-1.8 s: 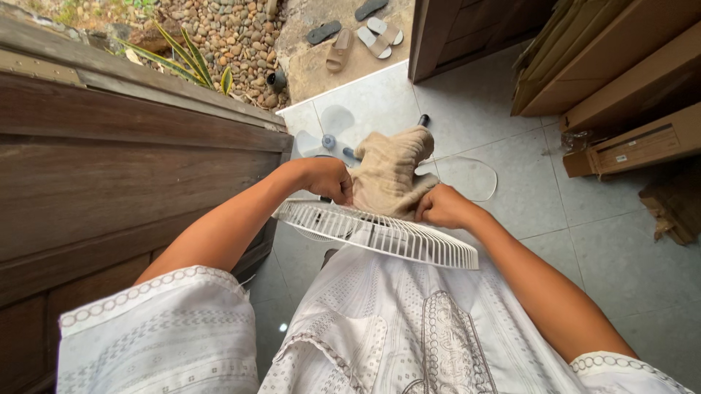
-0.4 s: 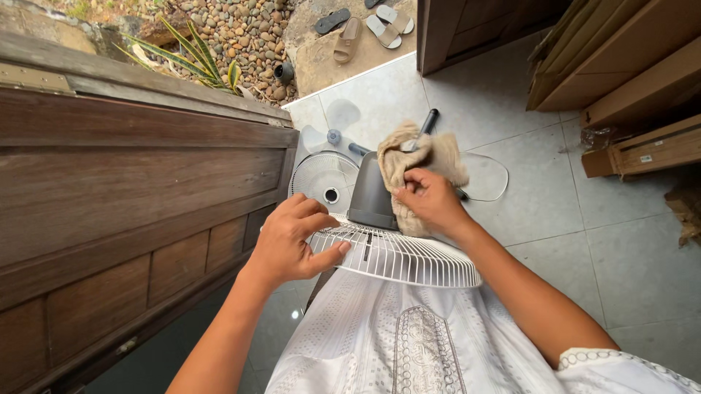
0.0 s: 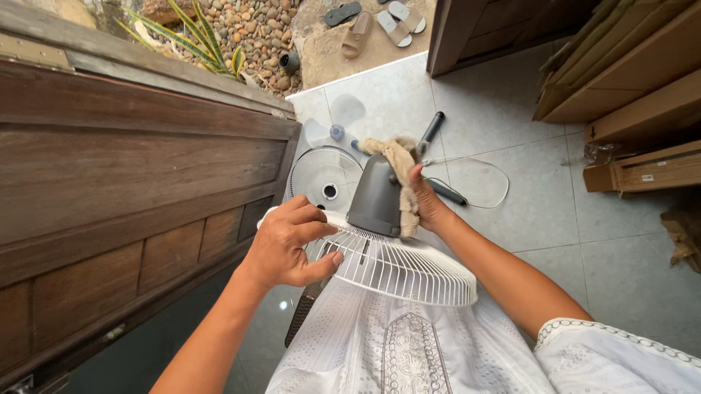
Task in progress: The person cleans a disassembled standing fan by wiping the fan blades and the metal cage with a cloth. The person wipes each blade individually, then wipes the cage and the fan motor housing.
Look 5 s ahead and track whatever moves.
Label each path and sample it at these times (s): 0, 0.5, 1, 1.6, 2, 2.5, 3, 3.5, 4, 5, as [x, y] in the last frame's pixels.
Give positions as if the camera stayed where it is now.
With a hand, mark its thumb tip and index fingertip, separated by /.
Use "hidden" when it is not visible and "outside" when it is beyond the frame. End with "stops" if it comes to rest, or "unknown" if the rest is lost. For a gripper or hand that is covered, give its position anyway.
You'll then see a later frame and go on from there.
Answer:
standing fan with white rear cage and grey motor: [375, 217] [377, 215] [380, 218] [348, 224] [319, 251] [414, 261] [430, 245] [427, 277] [391, 328] [360, 360]
beige cloth: [401, 170] [406, 166] [398, 162] [421, 133] [503, 168] [490, 208] [491, 198] [504, 236] [477, 285] [455, 314]
left hand: [337, 256]/[334, 230] [341, 258]/[337, 231] [348, 256]/[341, 230] [342, 236]/[321, 211] [278, 258]/[263, 252] [454, 305]/[378, 304] [489, 320]/[436, 329] [468, 368]/[419, 380] outside outside
right hand: [414, 170]/[393, 159] [392, 152]/[386, 161] [382, 149]/[378, 165] [468, 97]/[435, 99] [502, 155]/[497, 137] [502, 183]/[481, 150] [444, 180]/[425, 168] [460, 225]/[429, 207] [445, 295]/[403, 250] [437, 323]/[384, 285]

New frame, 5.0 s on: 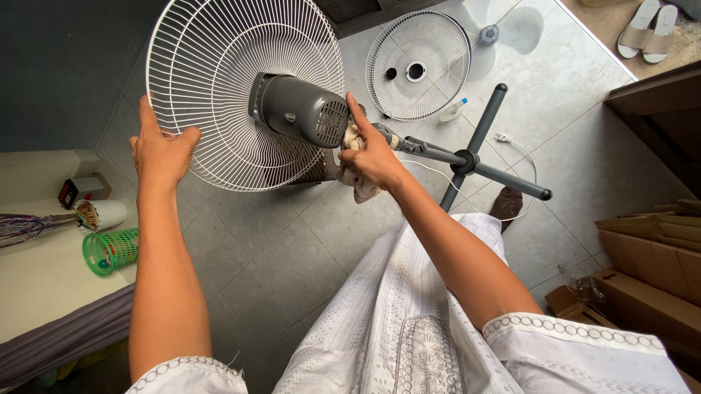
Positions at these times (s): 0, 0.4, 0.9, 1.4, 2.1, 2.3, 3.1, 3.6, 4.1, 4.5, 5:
standing fan with white rear cage and grey motor: [274, 103] [274, 102] [284, 95] [285, 100] [283, 107] [284, 109] [285, 113] [341, 136] [409, 125] [426, 134] [447, 148]
beige cloth: [359, 170] [355, 170] [364, 161] [364, 165] [357, 172] [358, 172] [363, 175] [426, 184] [476, 172] [501, 181] [541, 183]
left hand: [194, 138]/[148, 94] [194, 138]/[146, 96] [196, 128]/[157, 83] [200, 133]/[155, 91] [203, 134]/[162, 98] [204, 137]/[167, 100] [207, 150]/[167, 111] [281, 185]/[241, 148] [382, 184]/[343, 148] [396, 196]/[374, 163] [415, 185]/[405, 154]
right hand: [342, 158]/[350, 93] [346, 156]/[354, 98] [352, 148]/[363, 85] [355, 156]/[360, 94] [351, 168]/[348, 111] [351, 169]/[347, 112] [358, 172]/[357, 115] [429, 166]/[430, 113] [490, 145]/[493, 99] [515, 152]/[512, 114] [542, 159]/[563, 134]

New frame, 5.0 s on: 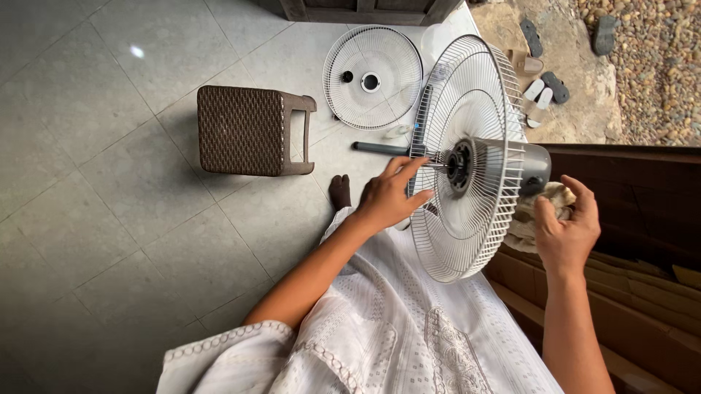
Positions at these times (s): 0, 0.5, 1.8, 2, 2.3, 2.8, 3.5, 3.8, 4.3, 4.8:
standing fan with white rear cage and grey motor: [471, 166] [469, 160] [498, 152] [522, 159] [525, 166] [582, 182] [555, 189] [550, 181] stops
beige cloth: [535, 217] [503, 248] [469, 199] [468, 202] [462, 201] [530, 175] [550, 108] [576, 158] [559, 196] [499, 270]
small red-handled screwdriver: hidden hidden hidden hidden hidden hidden hidden [427, 215] [453, 233] hidden
left hand: [430, 194]/[424, 158] [448, 184]/[448, 159] [494, 238]/[465, 170] [490, 233]/[480, 190] [486, 226]/[492, 171] [482, 226]/[491, 194] [489, 237]/[476, 215] [447, 188]/[453, 162] [463, 210]/[479, 177] [551, 326]/[586, 305]
right hand: [544, 198]/[562, 181] [497, 247]/[537, 230] [475, 209]/[485, 181] [470, 207]/[464, 186] [457, 214]/[447, 200] [503, 204]/[490, 187] [531, 132]/[522, 111] [603, 166]/[626, 141] [553, 254]/[545, 248] [505, 313]/[509, 292]

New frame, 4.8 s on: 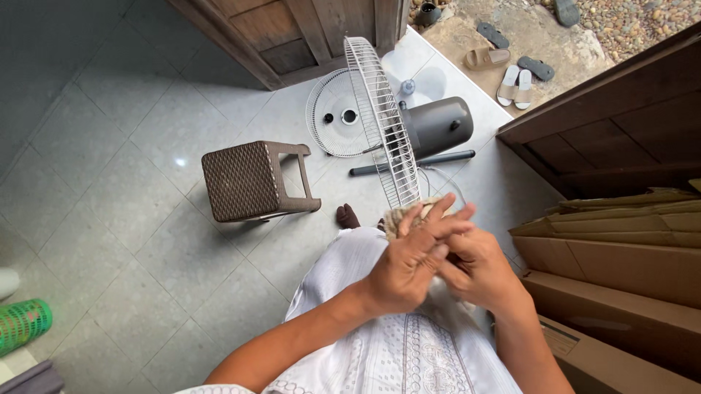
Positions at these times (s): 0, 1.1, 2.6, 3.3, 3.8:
standing fan with white rear cage and grey motor: [407, 134] [400, 137] [469, 119] [449, 127] [424, 141]
beige cloth: [414, 222] [472, 201] [572, 192] [546, 196] [500, 219]
small red-handled screwdriver: hidden [513, 187] hidden [635, 183] [567, 217]
left hand: [444, 247]/[463, 220] [394, 169]/[390, 151] [393, 166]/[392, 150] [400, 170]/[399, 151] [431, 181]/[418, 139]
right hand: [429, 258]/[428, 240] [472, 201]/[490, 208] [632, 199]/[632, 204] [593, 203]/[604, 204] [527, 227]/[541, 234]

